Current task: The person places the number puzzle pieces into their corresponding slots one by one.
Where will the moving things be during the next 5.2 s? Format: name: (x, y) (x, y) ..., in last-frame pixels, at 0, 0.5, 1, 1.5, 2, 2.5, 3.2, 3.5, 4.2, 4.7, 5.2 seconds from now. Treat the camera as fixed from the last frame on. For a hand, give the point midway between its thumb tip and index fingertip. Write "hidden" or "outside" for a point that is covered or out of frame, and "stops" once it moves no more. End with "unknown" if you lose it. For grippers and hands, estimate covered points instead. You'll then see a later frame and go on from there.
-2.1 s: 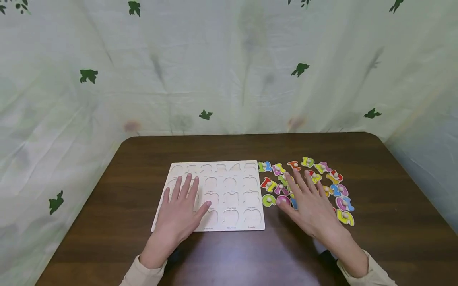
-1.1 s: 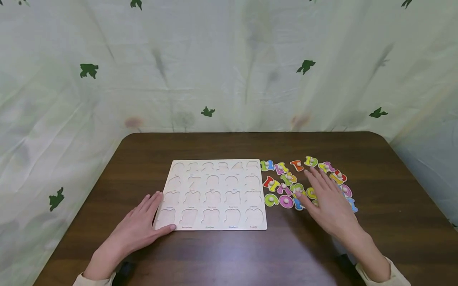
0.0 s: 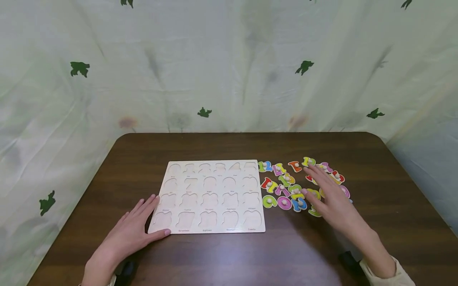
pink number 0 puzzle piece: (285, 203) (285, 203) (285, 203) (285, 203) (285, 204) (277, 194) (227, 175) (210, 169) (176, 166) (172, 170) (171, 171)
right hand: (296, 180) (303, 180) (282, 196) (277, 202) (277, 204) (270, 194) (221, 176) (204, 170) (170, 165) (166, 169) (165, 171)

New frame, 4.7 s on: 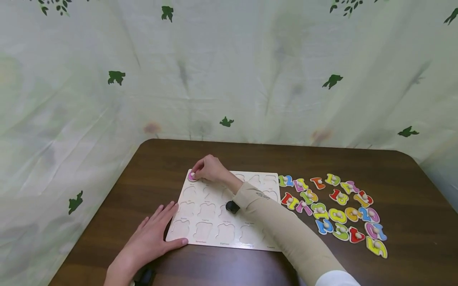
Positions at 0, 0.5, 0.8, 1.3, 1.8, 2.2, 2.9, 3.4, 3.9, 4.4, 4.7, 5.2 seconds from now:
right hand: (186, 175) (185, 177) (185, 178) (190, 164) (218, 161) (260, 163) (314, 182) (348, 194) (371, 200) (373, 209) (374, 211) (361, 206)

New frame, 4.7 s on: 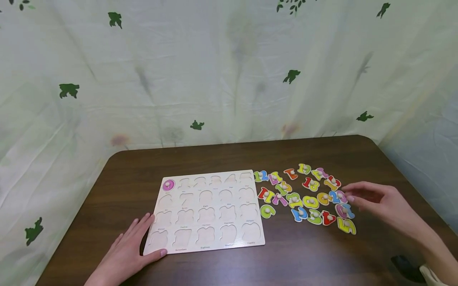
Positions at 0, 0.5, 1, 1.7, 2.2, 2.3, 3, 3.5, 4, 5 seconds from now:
orange-red number 1 puzzle piece: (291, 174) (291, 174) (291, 174) (291, 174) (290, 174) (291, 173) (273, 169) (243, 171) (209, 174) (183, 184)
right hand: (339, 195) (328, 192) (301, 173) (286, 173) (285, 174) (285, 173) (268, 171) (237, 173) (203, 179) (177, 184)

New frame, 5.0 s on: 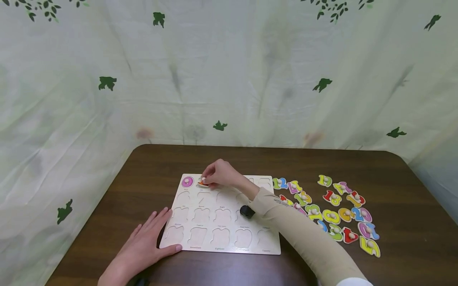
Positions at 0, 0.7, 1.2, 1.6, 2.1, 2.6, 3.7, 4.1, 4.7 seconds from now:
blue number 2 puzzle piece: (323, 226) (323, 226) (323, 226) (323, 226) (323, 226) (323, 226) (319, 228) (319, 230) (315, 221)
right hand: (196, 181) (196, 182) (194, 181) (203, 180) (237, 180) (290, 194) (313, 227) (311, 230) (307, 220)

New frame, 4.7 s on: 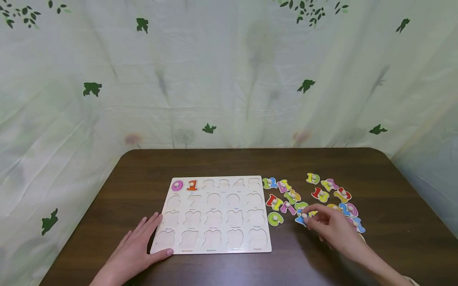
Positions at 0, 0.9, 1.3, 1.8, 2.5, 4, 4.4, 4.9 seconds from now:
blue number 2 puzzle piece: (303, 218) (253, 189) (231, 180) (211, 181) (206, 185) stops
right hand: (295, 218) (247, 190) (225, 180) (205, 180) (200, 184) (200, 177) (216, 168) (255, 170)

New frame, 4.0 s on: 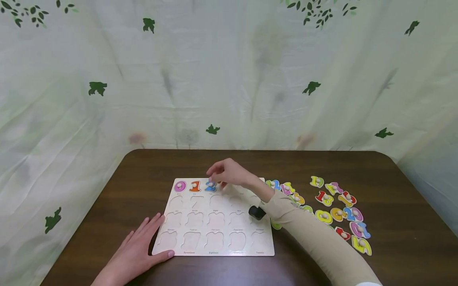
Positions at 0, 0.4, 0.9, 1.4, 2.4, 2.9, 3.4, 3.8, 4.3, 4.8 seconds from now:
green number 3 puzzle piece: hidden hidden (330, 232) (330, 232) (325, 230) (317, 228) (306, 223) (291, 208) (268, 197) (243, 183)
right hand: (203, 178) (219, 169) (259, 172) (306, 202) (319, 229) (310, 229) (300, 222) (285, 208) (261, 197) (238, 183)

